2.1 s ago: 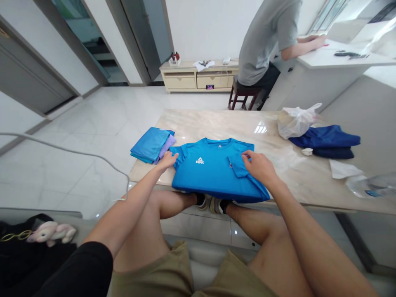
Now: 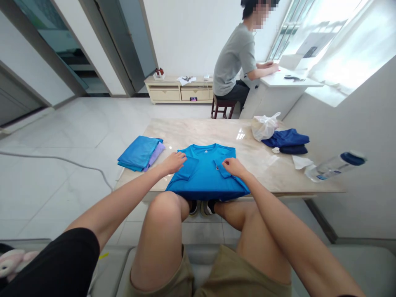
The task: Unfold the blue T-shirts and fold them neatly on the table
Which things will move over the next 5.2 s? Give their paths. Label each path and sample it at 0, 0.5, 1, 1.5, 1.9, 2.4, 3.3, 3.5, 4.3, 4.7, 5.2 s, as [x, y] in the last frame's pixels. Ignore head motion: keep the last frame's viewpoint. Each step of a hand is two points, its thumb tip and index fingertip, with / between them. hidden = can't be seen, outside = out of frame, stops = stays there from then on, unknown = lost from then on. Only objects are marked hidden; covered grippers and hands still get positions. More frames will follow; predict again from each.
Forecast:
blue T-shirt with white print: [207, 173] [206, 174] [206, 175] [205, 175] [201, 160] [199, 153] [196, 162] stops
left hand: [183, 166]/[187, 163] [180, 159]/[177, 154] [186, 161]/[182, 158] [181, 153]/[181, 152] [178, 127]/[174, 127] [173, 134]/[172, 133] [170, 186]/[175, 188] [178, 203]/[183, 194] [177, 222]/[177, 203] [139, 219]/[146, 203] [150, 221]/[153, 202]
right hand: [224, 163]/[223, 166] [234, 154]/[235, 152] [228, 161]/[227, 155] [231, 150]/[230, 148] [229, 128]/[231, 127] [233, 136]/[232, 135] [230, 182]/[226, 185] [220, 192]/[213, 191] [218, 209]/[215, 196] [225, 203]/[219, 195] [232, 207]/[228, 196]

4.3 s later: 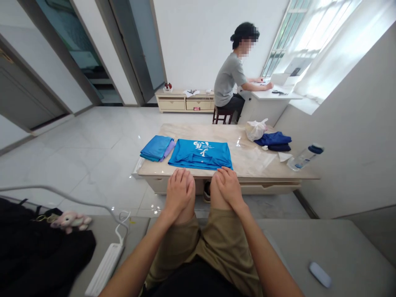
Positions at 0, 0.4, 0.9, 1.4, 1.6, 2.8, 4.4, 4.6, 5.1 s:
blue T-shirt with white print: [201, 154] [201, 154] [201, 154] [201, 154] [201, 154] [208, 161] [197, 160] [196, 162] [196, 163]
left hand: [191, 181]/[190, 171] [166, 181]/[169, 172] [173, 182]/[174, 172] [172, 183]/[174, 173] [179, 185]/[185, 179] [236, 161]/[234, 164] [185, 160]/[183, 162] [179, 167]/[177, 166] [193, 161]/[194, 159]
right hand: [218, 175]/[216, 170] [222, 172]/[219, 169] [226, 174]/[224, 170] [214, 137]/[213, 139] [224, 144]/[224, 146] [232, 155]/[233, 161] [200, 167]/[199, 165] [202, 175]/[202, 175] [199, 172]/[197, 165]

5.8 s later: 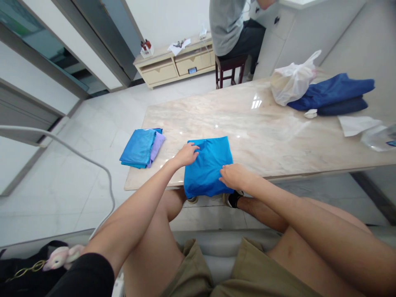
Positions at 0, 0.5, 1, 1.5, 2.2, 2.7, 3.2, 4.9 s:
blue T-shirt with white print: [208, 166] [208, 166] [209, 165] [209, 166] [211, 162] [207, 146] [193, 146] hidden
left hand: [196, 153]/[200, 149] [193, 154]/[197, 142] [193, 160]/[188, 161] [199, 161]/[190, 166] [194, 153]/[187, 158] [178, 138]/[173, 142] [167, 129]/[166, 133] unknown
right hand: [219, 178]/[224, 179] [224, 176]/[226, 174] [233, 158]/[237, 159] [227, 161]/[232, 164] [226, 146]/[234, 144] [233, 131]/[235, 129] [227, 141]/[225, 141] [225, 149]/[230, 149]

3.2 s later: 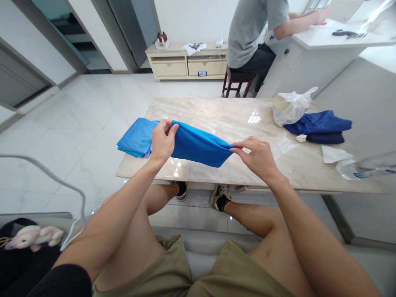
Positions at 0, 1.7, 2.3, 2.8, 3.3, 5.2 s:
blue T-shirt with white print: [199, 145] hidden [111, 115] [137, 138] [140, 138] hidden
right hand: [231, 147]/[229, 146] [226, 153]/[229, 155] [221, 158]/[226, 161] [220, 161]/[223, 163] [213, 162]/[215, 165] [218, 166]/[220, 164]

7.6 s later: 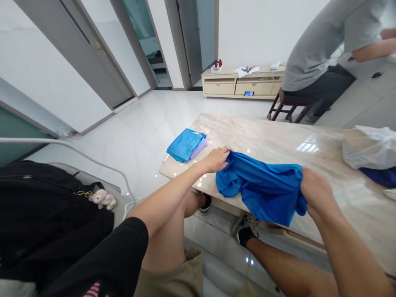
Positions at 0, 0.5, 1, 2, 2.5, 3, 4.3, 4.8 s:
blue T-shirt with white print: [262, 183] [250, 184] [263, 186] [258, 182] [271, 214] [273, 158] [242, 168] [237, 175]
left hand: [227, 163]/[232, 157] [240, 158]/[255, 148] [257, 172]/[253, 138] [235, 165]/[236, 156] [233, 200]/[230, 199] [225, 151]/[233, 149] [266, 179]/[267, 164] [261, 164]/[260, 160]
right hand: [297, 167]/[297, 177] [248, 188]/[258, 177] [271, 166]/[270, 175] [291, 179]/[295, 190] [295, 187]/[301, 190] unknown

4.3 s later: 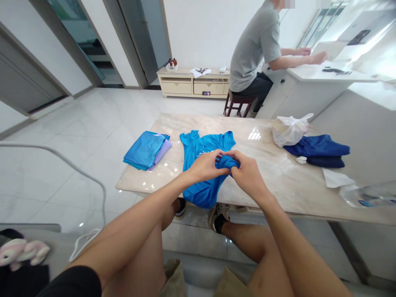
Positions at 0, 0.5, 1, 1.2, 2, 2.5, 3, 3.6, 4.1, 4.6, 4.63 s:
blue T-shirt with white print: [205, 165] [202, 172] [197, 170] [191, 167] [200, 175] [201, 180] [199, 163] [214, 171] [212, 173] stops
left hand: [227, 171]/[226, 156] [219, 158]/[218, 155] [190, 154]/[188, 145] [218, 174]/[219, 157] [198, 151]/[194, 140] [223, 153]/[223, 152] [184, 119]/[183, 127] [193, 133]/[190, 137] [196, 137]/[194, 141] stops
right hand: [232, 167]/[222, 156] [217, 172]/[218, 156] [229, 160]/[223, 157] [223, 160]/[218, 156] [232, 160]/[227, 163] [225, 159]/[225, 151] [235, 155]/[231, 157] [260, 146]/[254, 145] [252, 149]/[247, 147] stops

